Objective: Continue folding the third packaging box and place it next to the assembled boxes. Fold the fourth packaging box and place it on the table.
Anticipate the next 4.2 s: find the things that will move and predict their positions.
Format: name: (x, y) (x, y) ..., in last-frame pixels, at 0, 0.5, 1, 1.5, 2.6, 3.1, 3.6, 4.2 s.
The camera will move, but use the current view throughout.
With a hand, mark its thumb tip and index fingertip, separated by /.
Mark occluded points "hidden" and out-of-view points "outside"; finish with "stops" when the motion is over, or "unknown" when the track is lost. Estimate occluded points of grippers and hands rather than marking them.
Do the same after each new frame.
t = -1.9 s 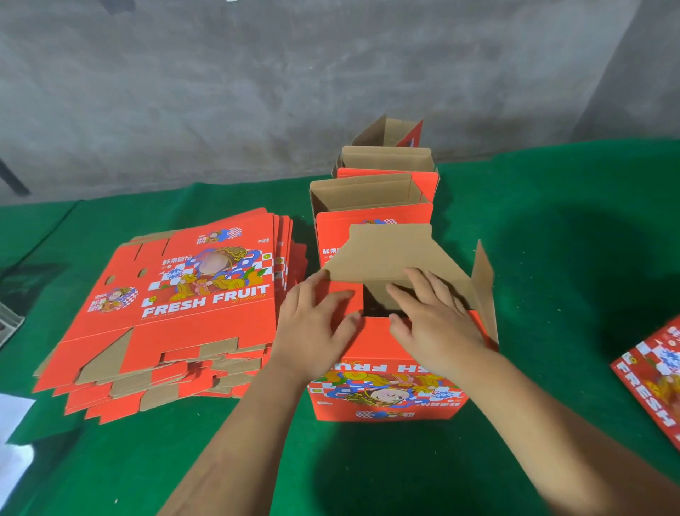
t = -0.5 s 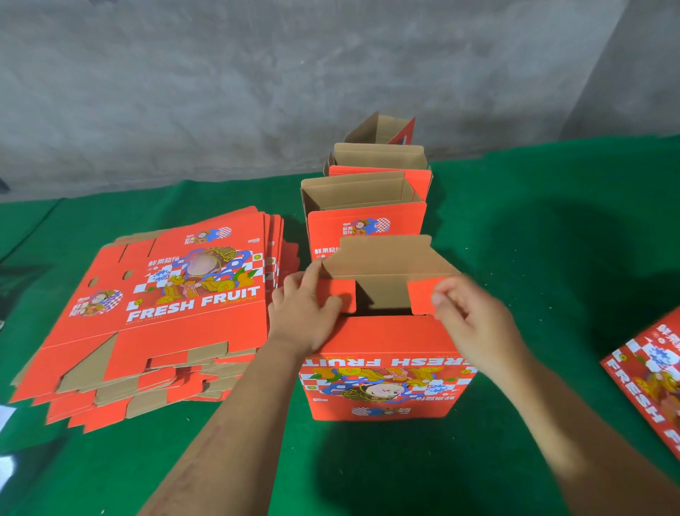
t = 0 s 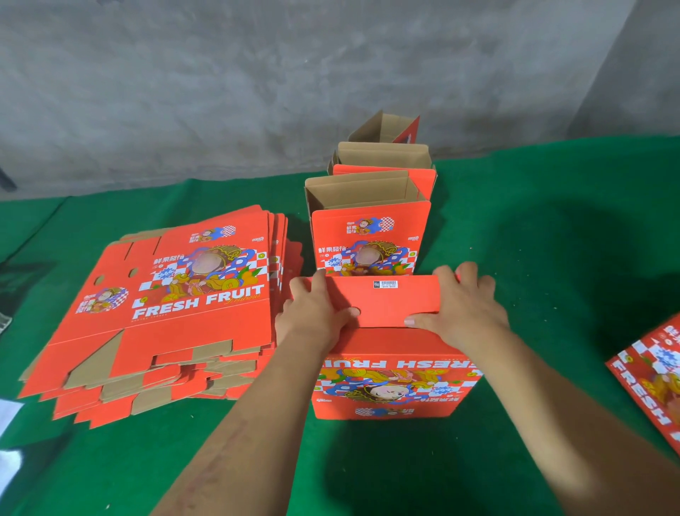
red Fresh Fruit cardboard box: (391, 346) (412, 354) (414, 295) (391, 273) (346, 219) stops
red Fresh Fruit cardboard box: (170, 296) (170, 296) (170, 296) (170, 296) (170, 296) (177, 298) (226, 286) (363, 292)
left hand: (358, 306)/(318, 268) (310, 282)/(315, 300) (342, 318)/(331, 288) (337, 305)/(326, 293) (347, 268)/(349, 264) (271, 327)/(243, 309) (314, 339)/(299, 313) (257, 315)/(246, 310)
right hand: (406, 322)/(437, 281) (480, 274)/(467, 303) (460, 345)/(454, 324) (430, 303)/(443, 292) (357, 271)/(369, 280) (270, 298)/(274, 291) (310, 288)/(306, 279) (475, 321)/(465, 312)

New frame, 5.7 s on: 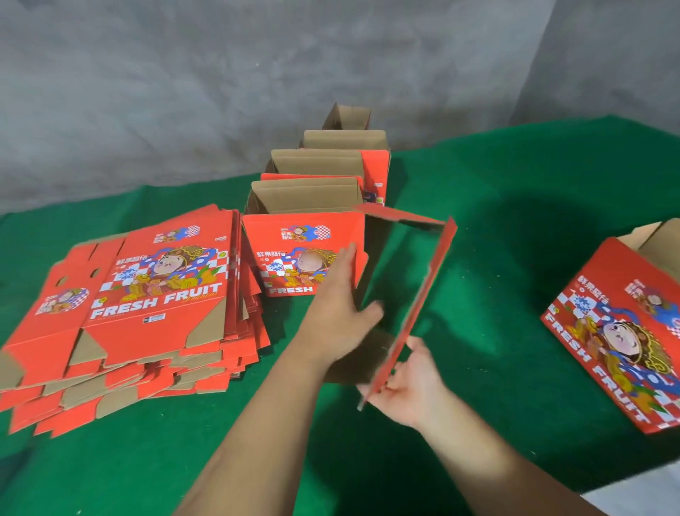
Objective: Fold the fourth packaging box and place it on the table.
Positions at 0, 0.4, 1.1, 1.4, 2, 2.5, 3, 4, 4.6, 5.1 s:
red Fresh Fruit cardboard box: (391, 298) (355, 251) (327, 275) (317, 273) (324, 296) (328, 302) (329, 303) (337, 314) (338, 320) (343, 327)
left hand: (378, 305)/(354, 251) (355, 291)/(355, 285) (277, 291)/(278, 278) (250, 244)/(254, 260) (239, 275)/(255, 280) (269, 288)/(246, 268) (276, 298)/(273, 268) (276, 250)/(284, 268) (323, 300)/(314, 261) unknown
right hand: (394, 333)/(372, 344) (347, 300)/(320, 309) (377, 275)/(375, 258) (366, 272)/(373, 274) (407, 266)/(404, 278) (389, 284)/(421, 230) (402, 294)/(397, 256) (382, 246)/(382, 235) (360, 294)/(367, 261) (388, 255)/(390, 275)

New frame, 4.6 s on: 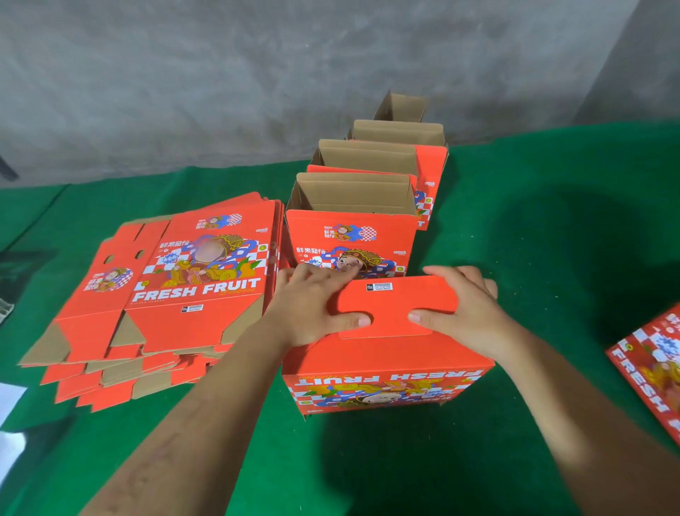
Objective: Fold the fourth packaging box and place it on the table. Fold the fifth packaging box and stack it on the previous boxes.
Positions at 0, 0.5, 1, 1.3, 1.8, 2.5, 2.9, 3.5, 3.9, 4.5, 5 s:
red Fresh Fruit cardboard box: (385, 340) (387, 345) (426, 321) (436, 274) (392, 118) (376, 97) stops
red Fresh Fruit cardboard box: (170, 277) (170, 277) (170, 277) (170, 277) (170, 277) (170, 277) (174, 267) (194, 250) (360, 267) (450, 294) (455, 329)
right hand: (412, 313)/(421, 275) (446, 271)/(443, 292) (497, 305)/(470, 321) (516, 301)/(497, 295) (464, 170)/(457, 165) (339, 242)/(340, 209) (281, 286)/(280, 264) (284, 252)/(278, 243) (462, 284)/(445, 269) (512, 313)/(531, 310) (456, 364)/(431, 365)

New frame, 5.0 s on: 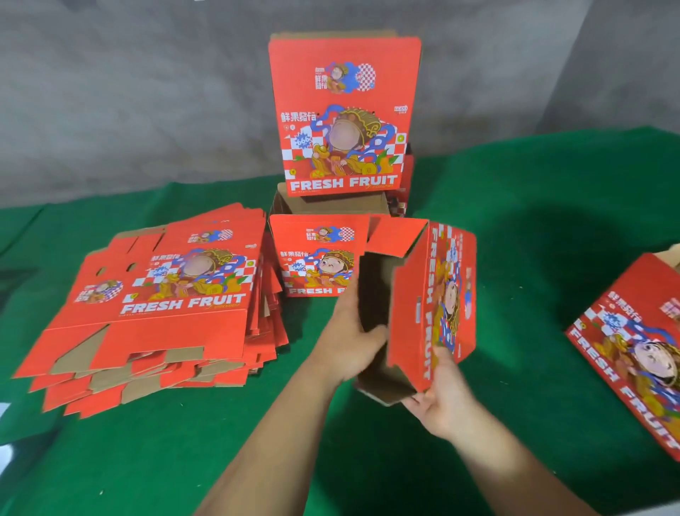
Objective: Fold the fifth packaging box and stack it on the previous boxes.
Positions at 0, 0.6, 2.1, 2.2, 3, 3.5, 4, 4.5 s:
red Fresh Fruit cardboard box: (343, 117) (343, 117) (343, 117) (343, 117) (354, 140) (306, 16) (339, 143) (324, 151)
red Fresh Fruit cardboard box: (416, 303) (424, 304) (340, 289) (340, 284) (334, 279) (334, 269) (334, 263) (326, 272)
left hand: (387, 327)/(380, 276) (384, 346)/(330, 272) (289, 278)/(287, 268) (281, 260)/(281, 249) (297, 198)/(328, 166) (271, 123)/(301, 74) (327, 195)/(325, 185) (297, 203)/(299, 198)
right hand: (427, 344)/(406, 348) (481, 305)/(480, 337) (403, 273)/(406, 245) (403, 271)/(405, 244) (388, 287)/(394, 242) (390, 293)/(399, 243) (388, 288)/(394, 239) (385, 285)/(394, 253)

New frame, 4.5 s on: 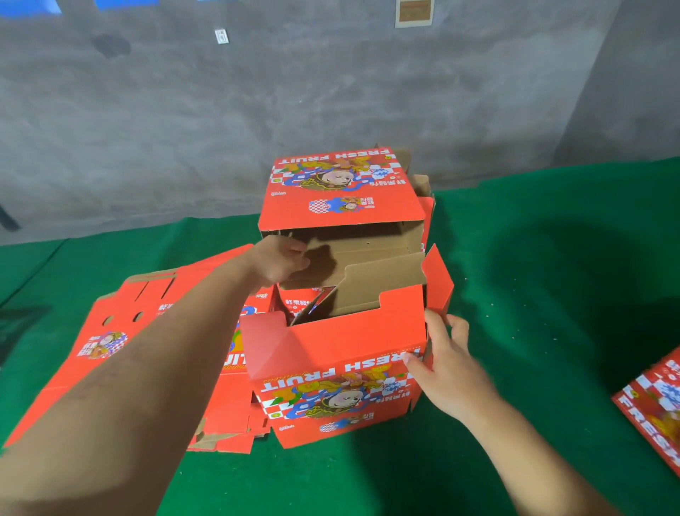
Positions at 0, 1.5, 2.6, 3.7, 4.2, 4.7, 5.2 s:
red Fresh Fruit cardboard box: (340, 207) (344, 224) stops
red Fresh Fruit cardboard box: (342, 349) (361, 375) (370, 384) (369, 394) (374, 403) (415, 418) (485, 400)
left hand: (310, 261)/(312, 254) (301, 386)/(303, 377) (289, 380)/(288, 348) (325, 334)/(327, 350) (339, 354)/(316, 331) (308, 384)/(317, 360) (383, 418)/(370, 382)
right hand: (407, 354)/(417, 317) (456, 374)/(439, 358) (451, 376)/(477, 314) (431, 333)/(423, 312) (395, 363)/(420, 331) (489, 358)/(468, 384) (570, 411)/(524, 419)

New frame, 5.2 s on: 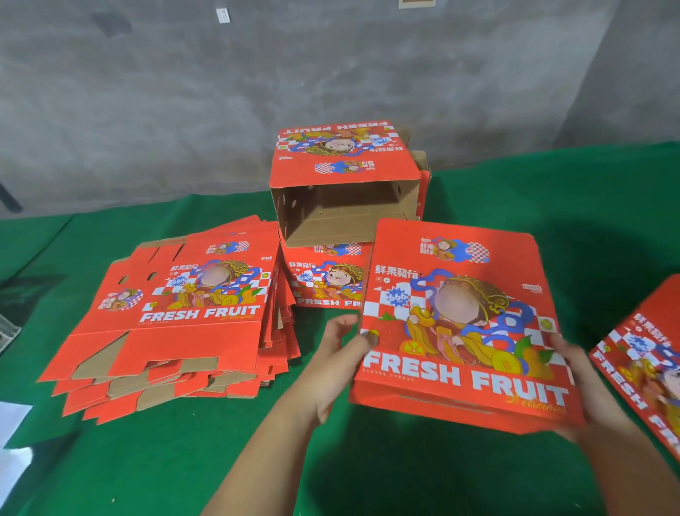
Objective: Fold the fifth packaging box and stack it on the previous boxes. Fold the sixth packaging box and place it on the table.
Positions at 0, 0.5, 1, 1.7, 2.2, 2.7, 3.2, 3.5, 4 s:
red Fresh Fruit cardboard box: (462, 325) (401, 319) (356, 273) (382, 267) (349, 233) (340, 233) (336, 216) (314, 198) (314, 212)
left hand: (376, 343)/(365, 320) (349, 352)/(338, 318) (339, 282)/(298, 278) (350, 264)/(327, 251) (343, 248)/(338, 224) (356, 229)/(337, 240) (344, 242)/(345, 226) (318, 238)/(322, 236) (258, 284)/(246, 281)
right hand: (536, 337)/(499, 351) (444, 360)/(449, 336) (397, 295)/(407, 291) (409, 307)/(410, 290) (367, 256)/(400, 235) (360, 284)/(376, 273) (338, 287)/(352, 255) (318, 245)/(314, 247) (264, 271)/(259, 268)

